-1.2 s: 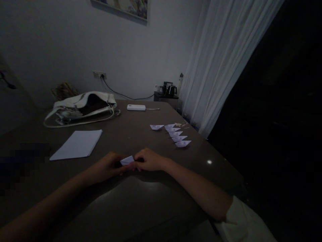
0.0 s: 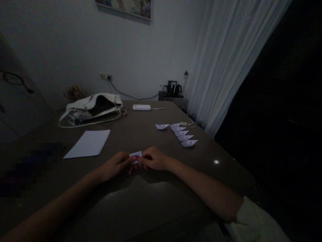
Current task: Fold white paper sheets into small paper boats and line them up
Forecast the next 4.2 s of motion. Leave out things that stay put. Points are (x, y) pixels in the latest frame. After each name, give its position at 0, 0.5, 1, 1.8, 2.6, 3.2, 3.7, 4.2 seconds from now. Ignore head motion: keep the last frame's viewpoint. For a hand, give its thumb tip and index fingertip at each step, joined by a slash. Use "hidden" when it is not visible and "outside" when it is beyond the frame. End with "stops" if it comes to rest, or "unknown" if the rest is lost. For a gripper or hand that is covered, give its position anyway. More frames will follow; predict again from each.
white folded paper boat: (136, 157) (137, 161) (138, 155) (138, 158) (137, 157) (138, 157) (138, 153) (138, 147)
left hand: (138, 157)/(134, 170) (139, 159)/(135, 172) (136, 154)/(135, 155) (137, 155)/(137, 153) (137, 155)/(137, 153) (135, 152)/(136, 151) (133, 148)/(132, 149) (130, 146)/(129, 146)
right hand: (137, 160)/(139, 167) (137, 157)/(139, 161) (138, 152)/(138, 154) (138, 154)/(138, 155) (138, 153)/(138, 154) (139, 152)/(138, 152) (142, 146)/(141, 147) (145, 140)/(145, 142)

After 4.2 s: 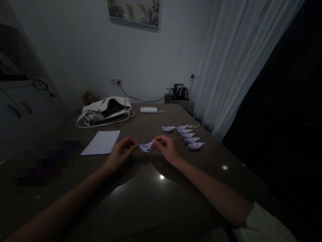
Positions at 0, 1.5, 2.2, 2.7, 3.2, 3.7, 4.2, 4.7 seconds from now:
left hand: (139, 145)/(138, 145) (145, 150)/(147, 148) (147, 160)/(147, 150) (145, 152)/(148, 148) (145, 154)/(147, 153) (146, 153)/(145, 158) (147, 155)/(145, 159) (148, 155)/(144, 161)
right hand: (152, 141)/(153, 142) (149, 147)/(148, 148) (150, 144)/(150, 145) (153, 140)/(154, 142) (146, 152)/(148, 150) (146, 150)/(149, 154) (146, 149)/(149, 153) (146, 150)/(147, 159)

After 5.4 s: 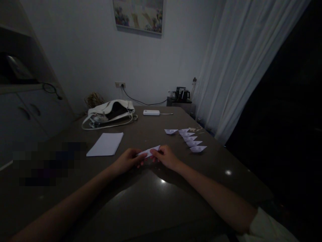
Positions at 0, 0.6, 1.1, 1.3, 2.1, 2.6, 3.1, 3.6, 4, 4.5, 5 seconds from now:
left hand: (149, 155)/(145, 162) (149, 160)/(148, 164) (151, 162)/(149, 165) (150, 161)/(147, 165) (149, 157)/(144, 166) (148, 156)/(143, 166) (147, 154)/(142, 166) (148, 155)/(144, 161) (149, 156)/(147, 160) (147, 154)/(144, 157) (149, 156)/(149, 159)
right hand: (149, 150)/(151, 159) (147, 157)/(149, 162) (148, 158)/(150, 163) (150, 153)/(152, 161) (151, 151)/(153, 162) (148, 157)/(150, 165) (148, 158)/(149, 163) (149, 154)/(152, 162) (148, 164)/(151, 167) (148, 156)/(149, 163) (148, 155)/(151, 159)

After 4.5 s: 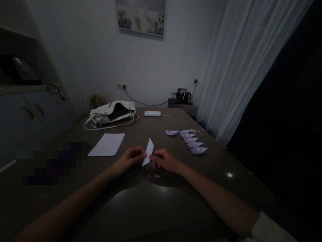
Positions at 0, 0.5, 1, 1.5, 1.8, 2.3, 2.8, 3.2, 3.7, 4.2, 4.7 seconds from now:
white folded paper boat: (148, 152) (150, 155) (150, 154) (150, 155) (151, 154) (150, 156) stops
left hand: (148, 155)/(145, 158) (149, 157)/(150, 160) (150, 160)/(150, 161) (148, 158)/(147, 161) (146, 156)/(146, 156) (147, 155)/(147, 154) (147, 155)/(147, 153) (147, 157)/(149, 156) (149, 161)/(149, 162) (148, 159)/(151, 154) (149, 161)/(152, 155)
right hand: (149, 157)/(150, 164) (149, 156)/(152, 160) (149, 158)/(152, 161) (151, 157)/(152, 155) (152, 155)/(153, 154) (149, 156)/(150, 155) (149, 156)/(149, 156) (149, 158)/(149, 158) (148, 161)/(148, 161) (149, 157)/(149, 158) (149, 158)/(148, 158)

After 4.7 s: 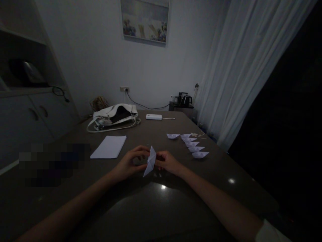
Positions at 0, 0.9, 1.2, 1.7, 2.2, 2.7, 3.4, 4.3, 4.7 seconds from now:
white folded paper boat: (150, 161) (150, 166) (151, 161) (152, 158) (153, 157) (153, 155) (151, 160) (151, 163) (149, 169)
left hand: (150, 165)/(153, 158) (150, 167)/(152, 166) (150, 161)/(155, 160) (150, 157)/(153, 158) (152, 162)/(154, 163) (153, 167)/(153, 166) (153, 162)/(153, 165) (150, 162)/(151, 160) (151, 164)/(151, 162)
right hand: (150, 161)/(149, 161) (149, 167)/(149, 167) (149, 162)/(150, 164) (153, 161)/(151, 161) (153, 160)/(153, 162) (154, 157)/(154, 161) (154, 162)/(152, 163) (151, 165)/(150, 164) (149, 169)/(149, 167)

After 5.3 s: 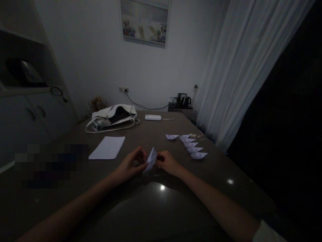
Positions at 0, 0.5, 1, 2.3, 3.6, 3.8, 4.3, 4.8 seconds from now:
white folded paper boat: (150, 161) (150, 163) (150, 164) (149, 162) (150, 167) (151, 168) stops
left hand: (149, 163)/(147, 159) (148, 163)/(149, 163) (146, 161)/(149, 163) (148, 160)/(146, 162) (146, 164)/(148, 166) (147, 165)/(149, 167) (149, 166)/(151, 166) (147, 169)/(151, 169)
right hand: (151, 161)/(151, 164) (151, 165)/(149, 164) (151, 166)/(149, 164) (158, 160)/(155, 158) (163, 154)/(159, 154) (163, 156)/(158, 155) stops

